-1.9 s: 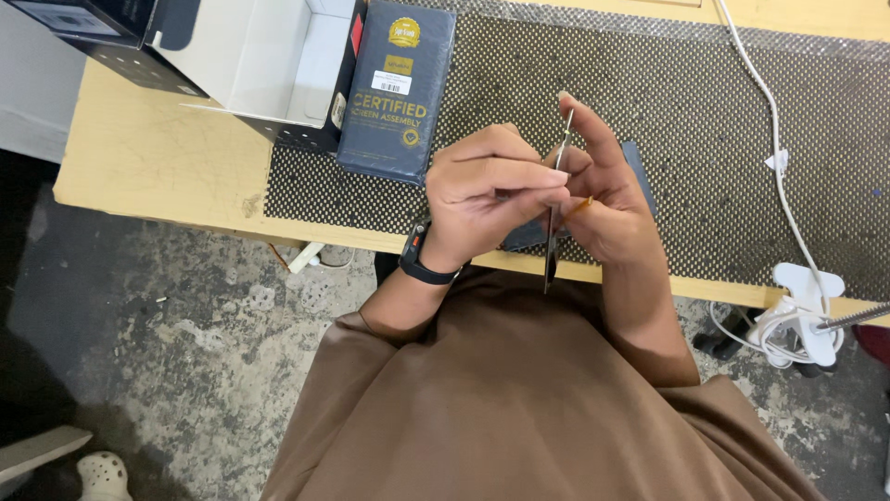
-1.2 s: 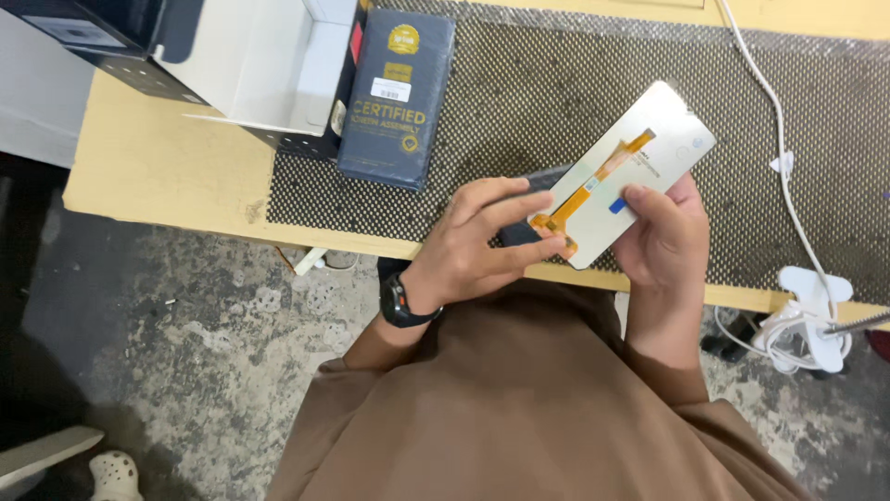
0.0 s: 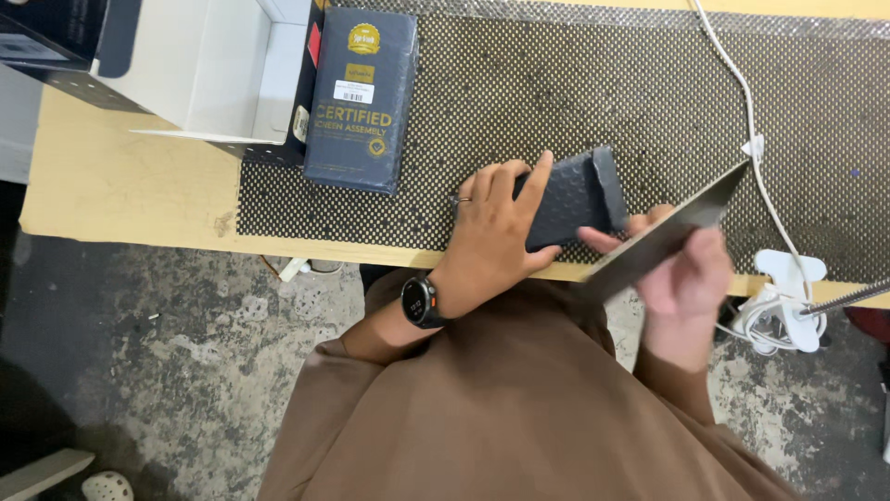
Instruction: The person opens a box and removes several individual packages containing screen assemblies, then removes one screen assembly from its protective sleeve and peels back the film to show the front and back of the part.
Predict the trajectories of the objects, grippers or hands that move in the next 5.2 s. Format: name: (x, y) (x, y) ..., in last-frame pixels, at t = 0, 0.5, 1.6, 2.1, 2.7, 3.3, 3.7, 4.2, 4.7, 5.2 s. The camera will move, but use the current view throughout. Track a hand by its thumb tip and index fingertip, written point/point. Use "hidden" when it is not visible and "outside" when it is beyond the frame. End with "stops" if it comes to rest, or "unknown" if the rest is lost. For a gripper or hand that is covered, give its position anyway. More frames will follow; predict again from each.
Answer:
phone screen assembly: (665, 234) (676, 188) (666, 195) (658, 199) hidden hidden hidden hidden hidden hidden
dark blue padded sleeve: (553, 199) (525, 208) (532, 209) (557, 211) (581, 200) (562, 226) (565, 228) (629, 181) (731, 142) (709, 152)
left hand: (561, 257)/(549, 166) (518, 249)/(525, 179) (533, 246)/(533, 172) (560, 252)/(542, 167) (585, 262)/(540, 161) (568, 239)/(586, 175) (565, 249)/(570, 184) (610, 270)/(611, 183) (531, 252)/(541, 205) (370, 211)/(355, 175)
right hand: (706, 246)/(680, 261) (718, 215)/(705, 188) (704, 221)/(710, 212) (738, 266)/(717, 193) (635, 246)/(676, 170) (611, 210)/(609, 185) (624, 196)/(623, 213) (685, 277)/(652, 178) (690, 198)/(738, 147) (655, 213)/(697, 167)

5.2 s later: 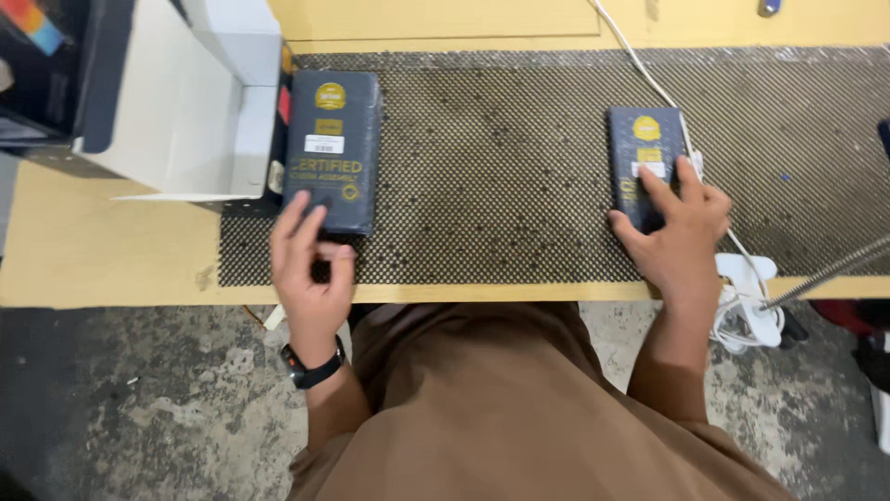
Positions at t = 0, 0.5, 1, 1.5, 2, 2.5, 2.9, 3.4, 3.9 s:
dark blue padded sleeve: (648, 167) (614, 182) stops
dark blue padded sleeve: (330, 150) (345, 195) (495, 212) (522, 232) (474, 225) (484, 222) (489, 226) (486, 228) (502, 231)
left hand: (340, 250)/(322, 217) (319, 254)/(311, 260) (459, 268)/(455, 218) (462, 273)/(473, 245) (436, 266)/(439, 257) (455, 271)/(453, 234) (453, 275)/(450, 239) (453, 275)/(449, 242) (462, 279)/(458, 252)
right hand: (611, 226)/(641, 181) (637, 224)/(633, 220) (564, 241)/(579, 190) (590, 236)/(614, 195) (538, 249)/(546, 224) (558, 239)/(557, 235) (593, 225)/(586, 226) (558, 231)/(566, 224) (608, 209)/(615, 216)

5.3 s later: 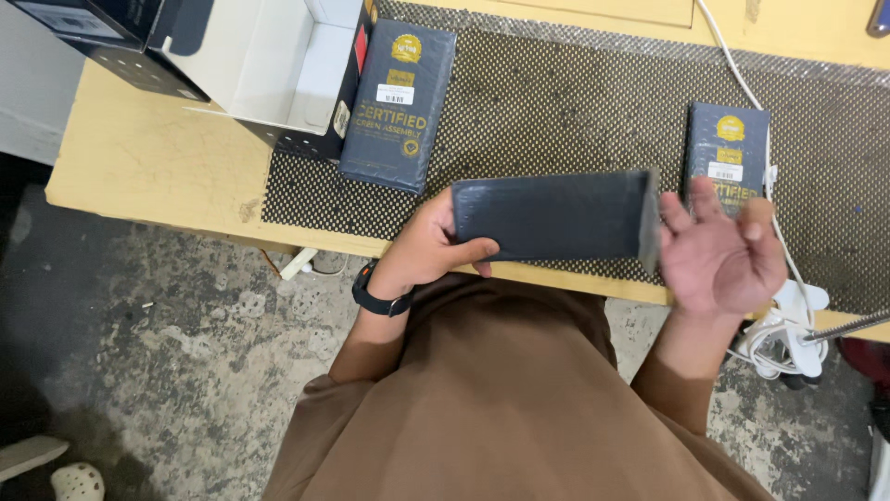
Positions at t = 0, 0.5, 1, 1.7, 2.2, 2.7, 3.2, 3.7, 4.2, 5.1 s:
dark blue padded sleeve: (552, 216) (551, 206) (551, 230) (555, 224) (534, 178) (538, 177) (537, 174) (539, 198) (544, 190) (538, 157)
phone screen assembly: hidden hidden hidden hidden (723, 190) (702, 196) (760, 206) (756, 210) (749, 209) (738, 212)
left hand: (500, 252)/(496, 211) (507, 255)/(497, 218) (501, 254)/(501, 203) (509, 257)/(498, 178) (499, 229)/(446, 155) (485, 223)/(483, 177) (476, 223)/(472, 163) (480, 229)/(474, 167) (499, 226)/(507, 196) (537, 274)/(555, 256)
right hand: (758, 236)/(740, 247) (597, 260)/(609, 215) (643, 232)/(635, 234) (643, 241)/(637, 226) (794, 229)/(805, 225) (771, 219)/(765, 203) (801, 219)/(789, 193) (804, 221)/(793, 197) (801, 224)/(792, 202) (798, 222)/(790, 209)

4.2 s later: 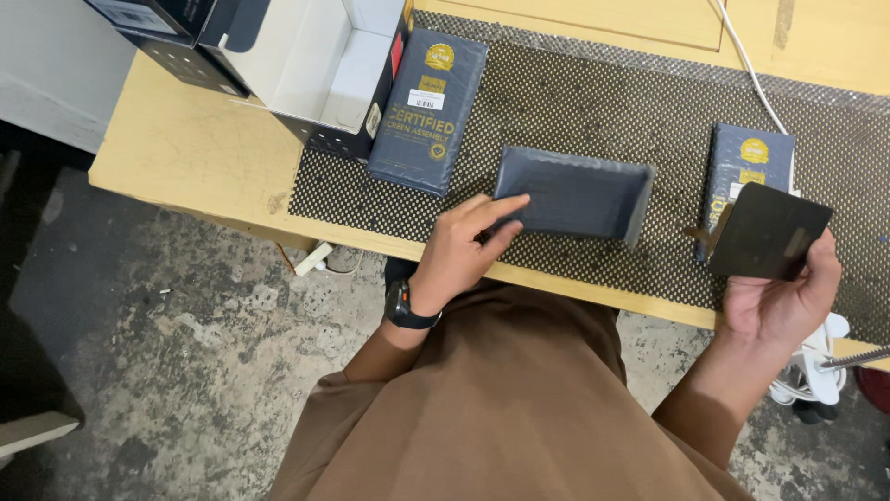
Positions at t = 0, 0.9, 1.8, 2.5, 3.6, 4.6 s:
dark blue padded sleeve: (573, 195) (560, 209) stops
phone screen assembly: (769, 232) (758, 234) (607, 206) (596, 183) (586, 170) (593, 165)
clear protective film: hidden hidden hidden hidden (581, 285) (581, 253)
left hand: (519, 233)/(528, 205) (553, 282)/(573, 266) (537, 265)/(532, 269) (536, 257)/(524, 257) (532, 256)/(514, 246) (500, 204)/(495, 161)
right hand: (822, 250)/(814, 228) (819, 248)/(812, 235) (712, 188)/(709, 180) (700, 174)/(700, 178) (674, 302)/(679, 303) (672, 261)/(665, 258)

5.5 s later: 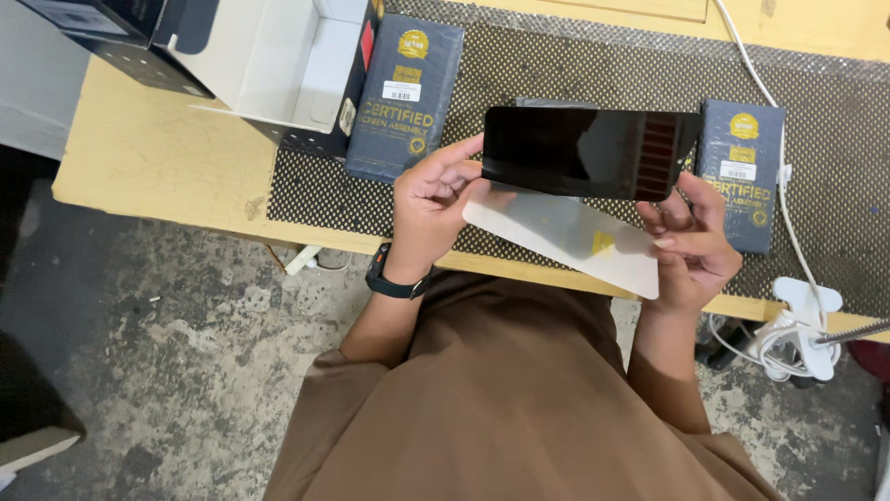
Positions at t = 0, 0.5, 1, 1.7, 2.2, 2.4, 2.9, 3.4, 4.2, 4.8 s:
phone screen assembly: (588, 153) (589, 154) (589, 154) (588, 165) (590, 189) (588, 191) (573, 208) (572, 209) (592, 191) (596, 183)
clear protective film: (563, 242) (559, 243) (562, 237) (588, 165) (590, 189) (588, 191) (573, 211) (575, 213) (602, 175) (606, 171)
left hand: (488, 188)/(484, 146) (487, 188)/(485, 144) (488, 188)/(485, 146) (496, 199)/(496, 161) (494, 204)/(496, 173) (491, 204)/(495, 172) (482, 230)/(524, 163) (495, 182)/(523, 170) (500, 167)/(521, 140) (496, 151)/(518, 127)
right hand: (665, 255)/(660, 249) (658, 260)/(658, 254) (663, 252)/(660, 248) (685, 214)/(696, 207) (675, 230)/(681, 238) (673, 248)/(675, 248) (663, 258)/(656, 257) (667, 233)/(666, 235) (728, 184)/(731, 181) (740, 185)/(745, 185)

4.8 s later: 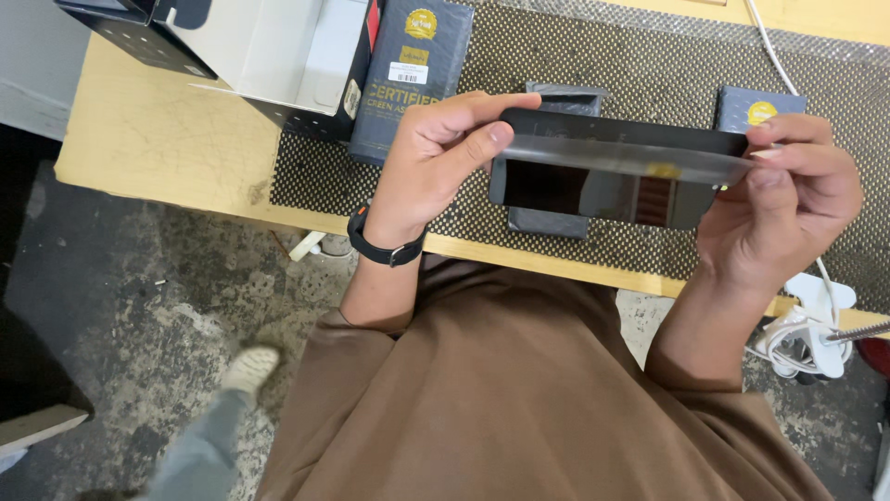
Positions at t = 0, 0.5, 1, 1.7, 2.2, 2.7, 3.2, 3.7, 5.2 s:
phone screen assembly: (615, 170) (608, 176) (603, 211) (603, 132) (632, 124) (638, 142) (640, 134) (638, 128) (590, 82)
clear protective film: (626, 157) (617, 159) (635, 186) (612, 135) (632, 124) (638, 142) (640, 134) (638, 128) hidden
left hand: (511, 134)/(535, 109) (504, 142)/(525, 119) (529, 183)/(550, 157) (520, 171)/(523, 134) (569, 220)/(565, 169) (567, 233)/(569, 187) (569, 230)/(566, 182) (603, 246)/(589, 149) (569, 152)/(617, 90)
right hand: (767, 174)/(771, 174) (759, 176)/(758, 168) (779, 180)/(777, 174) (747, 233)/(748, 232) (589, 279)/(570, 205) (790, 151)/(787, 80) (592, 232)/(598, 206) (575, 222)/(596, 185) (586, 203)/(600, 247)

